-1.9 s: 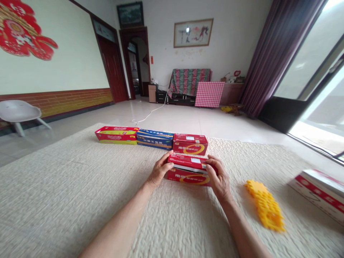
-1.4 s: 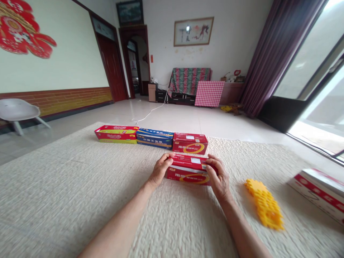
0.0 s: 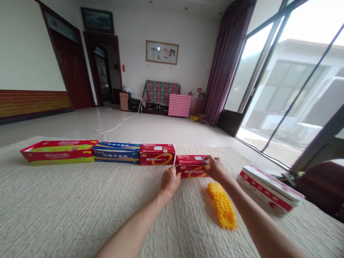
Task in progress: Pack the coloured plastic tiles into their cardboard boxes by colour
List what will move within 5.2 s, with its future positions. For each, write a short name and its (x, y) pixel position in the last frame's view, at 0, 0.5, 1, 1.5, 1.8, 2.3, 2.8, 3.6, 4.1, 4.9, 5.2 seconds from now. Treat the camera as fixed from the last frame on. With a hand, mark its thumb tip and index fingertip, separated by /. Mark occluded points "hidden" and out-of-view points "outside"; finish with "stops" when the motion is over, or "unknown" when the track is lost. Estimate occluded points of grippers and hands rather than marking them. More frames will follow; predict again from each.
red cardboard box with gold ring: (192, 166) (190, 156) stops
white cardboard box with red stripe: (268, 191) (268, 191) (273, 189) (274, 186) (245, 182) (173, 198) (170, 201) (174, 203) (173, 203) (169, 209) (170, 207)
left hand: (179, 172)/(178, 171) (178, 171)/(180, 164) (179, 170)/(183, 167) (234, 177)/(231, 162) (219, 179)/(204, 151) (159, 185)/(153, 168) (161, 188)/(154, 169) (162, 188)/(158, 168) (146, 178)/(154, 171) (149, 185)/(161, 177) (150, 185)/(162, 180)
right hand: (205, 168)/(203, 159) (202, 162)/(203, 152) (248, 179)/(254, 164) (266, 191)/(264, 172) (234, 189)/(226, 163) (184, 194)/(184, 179) (187, 188)/(186, 179) (199, 177)/(193, 174) (196, 180)/(197, 179) (189, 190)/(182, 179) (201, 185)/(194, 178)

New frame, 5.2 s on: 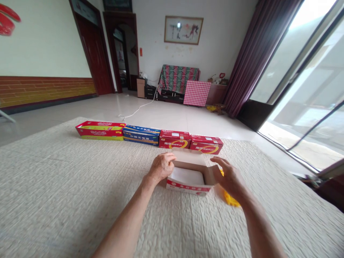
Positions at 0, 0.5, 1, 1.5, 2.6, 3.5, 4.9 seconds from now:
white cardboard box with red stripe: (188, 178) (186, 175) (192, 167) (190, 170) stops
yellow square frame tile: hidden hidden hidden hidden (232, 195) (192, 165) (183, 169)
left hand: (170, 162)/(179, 160) (168, 160)/(177, 157) (177, 157)/(186, 154) (175, 159)/(186, 157) (176, 161)/(187, 159) (177, 155)/(185, 148) (178, 156)/(184, 149)
right hand: (214, 168)/(208, 162) (205, 169)/(201, 165) (211, 166)/(208, 159) (209, 166)/(205, 160) (237, 191)/(232, 185) (193, 160)/(190, 160) (234, 192)/(232, 187)

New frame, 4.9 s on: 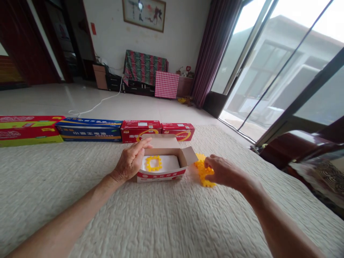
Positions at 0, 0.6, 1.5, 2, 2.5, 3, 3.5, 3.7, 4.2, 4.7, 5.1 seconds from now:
yellow window grid tile: (206, 174) (205, 174) (209, 180) (209, 180) (209, 182) (206, 169) (170, 163) stops
yellow square frame tile: hidden hidden hidden hidden hidden hidden hidden (205, 177) (206, 176) (205, 171) (176, 154)
right hand: (209, 175)/(206, 170) (215, 174)/(206, 172) (210, 158)/(202, 153) (215, 160)/(212, 156) (210, 188)/(205, 175) (203, 177)/(199, 161) (178, 158)/(173, 146) (195, 150)/(191, 144) (209, 170)/(206, 168) (211, 169)/(209, 167) (178, 149)/(177, 148)

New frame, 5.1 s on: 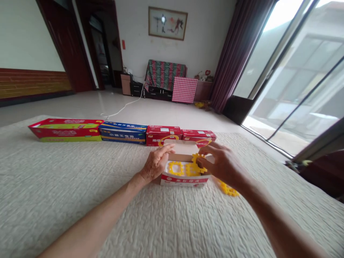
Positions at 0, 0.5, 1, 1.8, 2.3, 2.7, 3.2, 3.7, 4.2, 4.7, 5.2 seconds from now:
yellow square frame tile: (200, 163) (176, 168) (178, 170) (179, 169) (179, 169) (178, 169) (178, 169) (178, 169) (178, 169) (178, 169) hidden
yellow tile with round hole: hidden hidden (230, 187) (229, 185) (229, 176) (197, 163) (194, 169) stops
yellow open frame tile: hidden hidden hidden hidden (229, 186) (229, 186) (228, 184) (227, 182) (226, 180) (230, 179) (183, 163)
left hand: (167, 153)/(175, 146) (170, 156)/(179, 150) (176, 168)/(179, 168) (175, 167)/(181, 168) (176, 163)/(181, 163) (175, 161)/(182, 158) (175, 161)/(182, 158) (173, 160)/(182, 156) (171, 158)/(178, 157) (169, 156)/(178, 155) (163, 156)/(176, 151)
right hand: (202, 158)/(201, 157) (195, 153)/(191, 151) (236, 162)/(232, 160) (233, 182)/(228, 178) (237, 172)/(234, 171) (198, 157)/(195, 156) (198, 161)/(197, 167) (201, 159)/(199, 165) (231, 178)/(226, 174) (236, 174)/(232, 173) (186, 158)/(183, 157)

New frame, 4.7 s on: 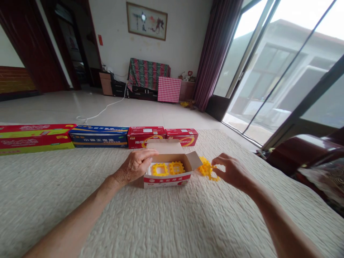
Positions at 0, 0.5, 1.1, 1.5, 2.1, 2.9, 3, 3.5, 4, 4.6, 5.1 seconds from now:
yellow open frame tile: (211, 172) (166, 163) (161, 168) stops
yellow open frame tile: hidden hidden hidden (206, 169) (203, 181) (204, 182) (208, 180) (181, 160) (178, 168) stops
solid yellow square tile: hidden hidden hidden hidden hidden hidden hidden hidden hidden (199, 158) (202, 152)
right hand: (215, 167)/(212, 166) (169, 157)/(166, 157) (205, 147)/(203, 148) (212, 163)/(205, 158) (212, 178)/(208, 176) (208, 189)/(205, 183) (213, 184)/(209, 178) (184, 165)/(180, 161) (206, 143)/(203, 141) (201, 162)/(194, 157) (206, 157)/(201, 152)

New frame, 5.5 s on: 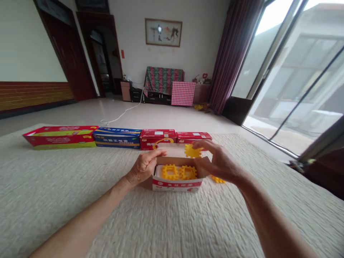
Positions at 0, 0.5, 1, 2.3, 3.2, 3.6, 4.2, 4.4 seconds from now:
solid yellow square tile: (193, 150) (170, 170) (169, 171) (169, 171) (169, 171) (169, 171) (169, 171) hidden
solid yellow square tile: hidden hidden (218, 171) (191, 166) (189, 170) (189, 170) hidden hidden
solid yellow square tile: hidden hidden hidden hidden (219, 173) (219, 172) (175, 165) (170, 168)
right hand: (199, 159)/(194, 151) (179, 168)/(173, 161) (222, 163)/(212, 157) (196, 170)/(189, 161) (221, 174)/(210, 167) (219, 174)/(211, 168) (178, 171)/(174, 163) (175, 170)/(172, 161)

